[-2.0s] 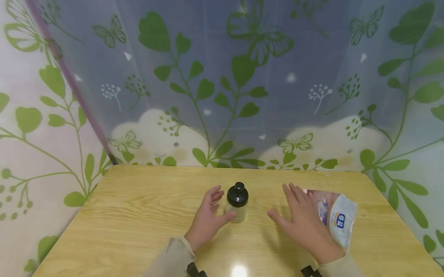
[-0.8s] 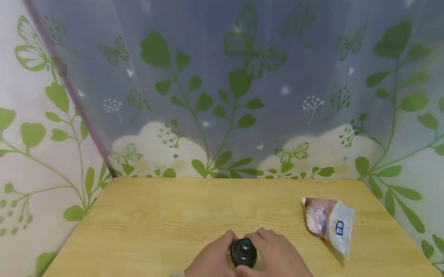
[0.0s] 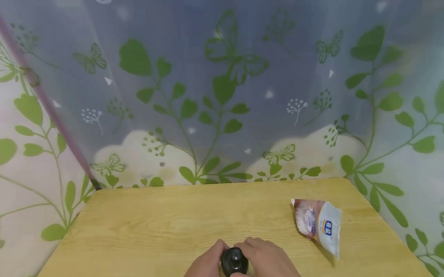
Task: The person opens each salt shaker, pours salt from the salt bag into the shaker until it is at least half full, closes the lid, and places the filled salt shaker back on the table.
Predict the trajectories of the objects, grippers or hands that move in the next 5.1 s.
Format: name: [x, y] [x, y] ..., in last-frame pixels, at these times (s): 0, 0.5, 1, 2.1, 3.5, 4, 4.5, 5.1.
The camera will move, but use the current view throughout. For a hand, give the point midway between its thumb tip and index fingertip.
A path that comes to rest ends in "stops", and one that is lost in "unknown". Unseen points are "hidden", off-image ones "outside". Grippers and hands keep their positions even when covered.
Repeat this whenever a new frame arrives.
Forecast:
black shaker lid: [234, 262] [236, 261] [236, 259] [236, 254] [234, 254] [234, 255] [232, 253] [233, 250]
right hand: [231, 255] [232, 257] [232, 259] [230, 250] [226, 242] [230, 247] [228, 246] [226, 237]

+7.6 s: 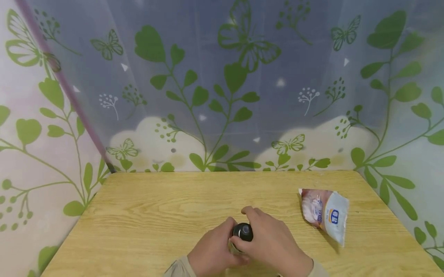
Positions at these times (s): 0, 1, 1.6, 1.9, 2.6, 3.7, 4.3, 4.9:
black shaker lid: [243, 234] [241, 233] [244, 231] [250, 224] [270, 209] [273, 220] stops
right hand: [236, 222] [235, 223] [238, 222] [244, 218] [264, 206] [266, 213] stops

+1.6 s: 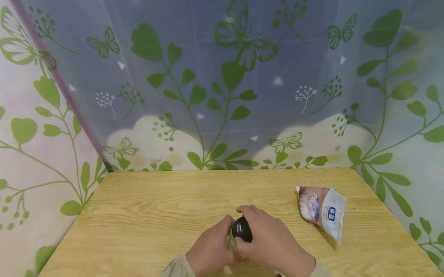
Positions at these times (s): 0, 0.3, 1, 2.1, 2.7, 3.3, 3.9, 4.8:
black shaker lid: [241, 229] [248, 222] [268, 207] [270, 218] stops
right hand: [236, 220] [242, 216] [262, 204] [264, 211] [263, 213] [263, 213] [262, 205] [334, 202]

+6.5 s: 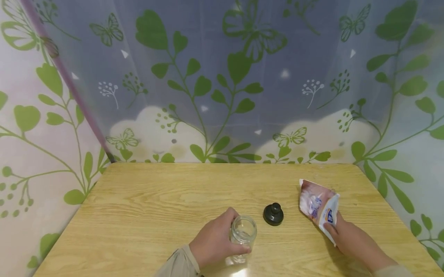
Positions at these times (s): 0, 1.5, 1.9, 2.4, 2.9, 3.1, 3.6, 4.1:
white and pink salt bag: [320, 207] [328, 230] [317, 233] [303, 237] [301, 235] [299, 236] [295, 212] [286, 205]
right hand: [322, 212] [345, 217] [326, 222] [315, 213] [306, 202] [303, 202] [307, 182] [290, 175]

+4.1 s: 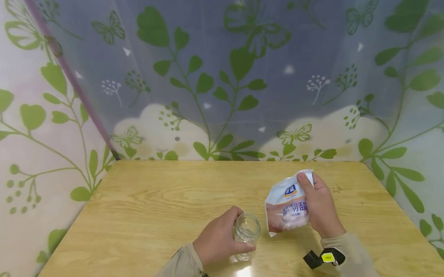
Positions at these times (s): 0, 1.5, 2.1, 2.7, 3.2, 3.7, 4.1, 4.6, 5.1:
white and pink salt bag: [289, 204] [277, 206] [276, 207] [276, 208] [275, 207] [273, 205] [272, 203] [270, 203] [269, 205]
right hand: [294, 173] [281, 188] [280, 190] [279, 190] [278, 191] [276, 189] [275, 187] stops

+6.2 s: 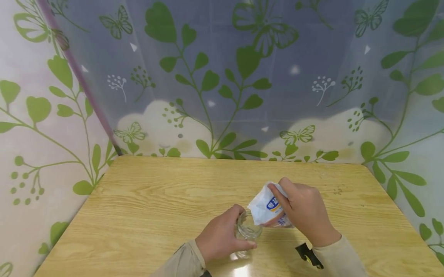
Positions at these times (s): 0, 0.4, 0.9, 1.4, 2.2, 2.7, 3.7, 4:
left hand: [250, 226] [250, 226] [250, 225] [250, 225] [250, 224] [252, 212] [267, 209] [271, 212]
right hand: [275, 190] [273, 187] [269, 187] [264, 187] [259, 186] stops

